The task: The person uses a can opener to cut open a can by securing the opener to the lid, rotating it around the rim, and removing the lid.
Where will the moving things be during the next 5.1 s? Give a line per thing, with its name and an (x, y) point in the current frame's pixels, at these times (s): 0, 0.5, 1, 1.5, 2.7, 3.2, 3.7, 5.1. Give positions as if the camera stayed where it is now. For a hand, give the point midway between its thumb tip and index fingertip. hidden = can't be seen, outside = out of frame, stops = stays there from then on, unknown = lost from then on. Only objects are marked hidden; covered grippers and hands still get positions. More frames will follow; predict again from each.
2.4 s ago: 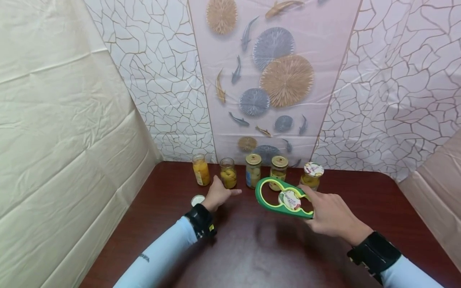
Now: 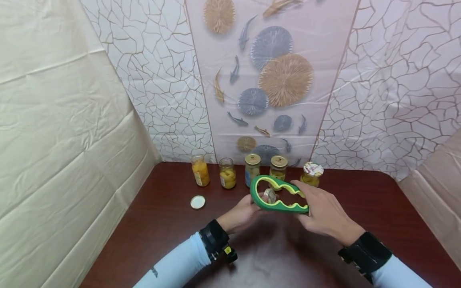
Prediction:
green and yellow jar opener: (279, 195) (285, 193) (302, 176) (311, 177) (301, 182) (297, 181) (296, 184) (296, 178)
glass jar of pale fruit: (252, 173) (252, 173) (252, 173) (252, 173) (252, 173) (252, 173) (252, 173) (258, 181)
white patterned jar lid: (269, 195) (267, 196) (246, 198) (228, 205) stops
gold jar lid with white underside: (252, 159) (252, 159) (252, 159) (252, 159) (252, 159) (252, 159) (252, 159) (258, 167)
left hand: (277, 197) (273, 198) (254, 197) (235, 203) (237, 204) (244, 202) (252, 186) (267, 180)
right hand: (298, 196) (302, 194) (317, 182) (325, 181) (318, 186) (314, 185) (313, 188) (313, 183)

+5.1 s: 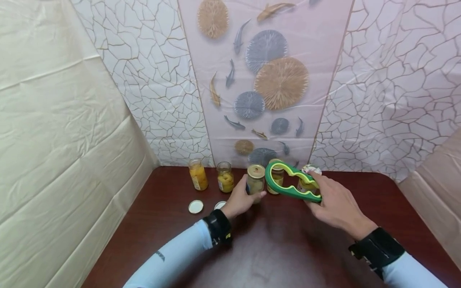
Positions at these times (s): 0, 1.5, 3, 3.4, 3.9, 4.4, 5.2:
green and yellow jar opener: (293, 181) (271, 191) (273, 202) (283, 194) (301, 186) (301, 188) (296, 191)
glass jar of pale fruit: (256, 184) (268, 208) (273, 220) (263, 210) (251, 203) (252, 194) (253, 177)
gold jar lid with white underside: (256, 170) (278, 192) (278, 200) (288, 194) (306, 187) (306, 190) (301, 192)
left hand: (265, 183) (280, 203) (283, 216) (272, 210) (259, 201) (259, 192) (259, 177)
right hand: (310, 186) (294, 193) (298, 202) (307, 196) (323, 191) (323, 194) (317, 195)

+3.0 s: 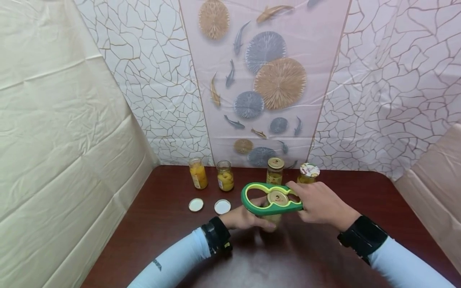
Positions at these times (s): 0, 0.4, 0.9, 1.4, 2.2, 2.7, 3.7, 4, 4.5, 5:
green and yellow jar opener: (272, 199) (282, 192) (299, 184) (299, 186) (294, 188) (294, 188) (291, 195) (282, 202) stops
glass jar of pale fruit: (272, 217) (263, 207) (250, 201) (252, 192) (252, 176) stops
gold jar lid with white underside: (277, 198) (287, 192) (304, 185) (304, 188) (299, 190) (299, 190) (296, 195) (287, 203) stops
left hand: (282, 213) (271, 207) (258, 199) (259, 190) (258, 175) (257, 176) (266, 202) (284, 203) (289, 202) (290, 199)
right hand: (296, 199) (305, 194) (321, 188) (321, 192) (315, 192) (314, 193) (312, 198) (304, 202) (302, 207) (300, 205)

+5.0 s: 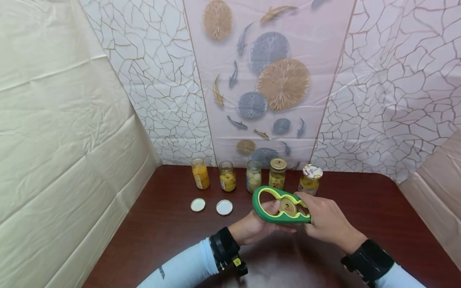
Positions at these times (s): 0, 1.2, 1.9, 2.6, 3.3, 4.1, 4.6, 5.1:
green and yellow jar opener: (282, 206) (316, 174) (320, 175) (315, 177) (316, 175) (322, 169) (318, 174) (319, 177)
gold jar lid with white underside: (287, 207) (259, 198) (253, 211) (254, 209) (254, 209) (249, 206) stops
left hand: (293, 200) (265, 198) (258, 214) (261, 209) (260, 204) (263, 200) (283, 188) (281, 175)
right hand: (303, 206) (335, 182) (339, 185) (335, 186) (335, 186) (337, 179) (333, 183) (332, 182)

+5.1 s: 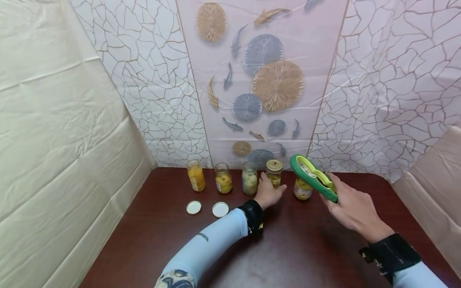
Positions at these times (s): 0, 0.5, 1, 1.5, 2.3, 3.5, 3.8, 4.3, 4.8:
green and yellow jar opener: (314, 178) (314, 174) (298, 182) (286, 186) (280, 191) (278, 204) (286, 198) (303, 190) (309, 195)
glass jar with yellow label: (274, 178) (274, 177) (279, 193) (278, 202) (277, 207) (278, 221) (275, 217) (270, 210) (276, 195)
gold jar lid with white underside: (274, 166) (275, 165) (285, 177) (284, 187) (286, 192) (283, 202) (290, 198) (307, 191) (313, 198)
left hand: (277, 176) (279, 177) (287, 193) (286, 200) (287, 203) (285, 215) (283, 214) (280, 210) (285, 196)
right hand: (327, 182) (326, 182) (315, 184) (306, 186) (304, 191) (298, 197) (305, 194) (321, 193) (326, 198)

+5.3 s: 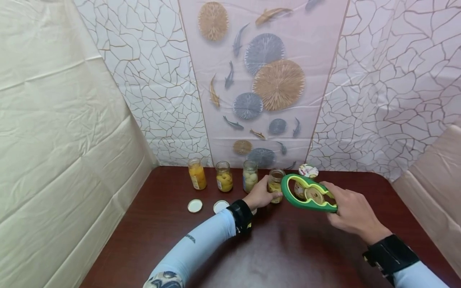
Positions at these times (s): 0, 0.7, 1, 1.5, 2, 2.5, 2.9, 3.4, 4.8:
green and yellow jar opener: (310, 194) (300, 202) (299, 202) (299, 205) (288, 209) (281, 217) (281, 216) (284, 218) (324, 182)
gold jar lid with white underside: (314, 196) (304, 204) (303, 203) (304, 206) (293, 209) (286, 216) (286, 215) (285, 216) (272, 215)
left hand: (283, 187) (282, 184) (281, 182) (275, 199) (280, 212) (291, 215) (291, 214) (294, 215) (278, 218)
right hand: (326, 196) (319, 203) (317, 204) (318, 205) (307, 207) (298, 210) (297, 209) (297, 208) (335, 188)

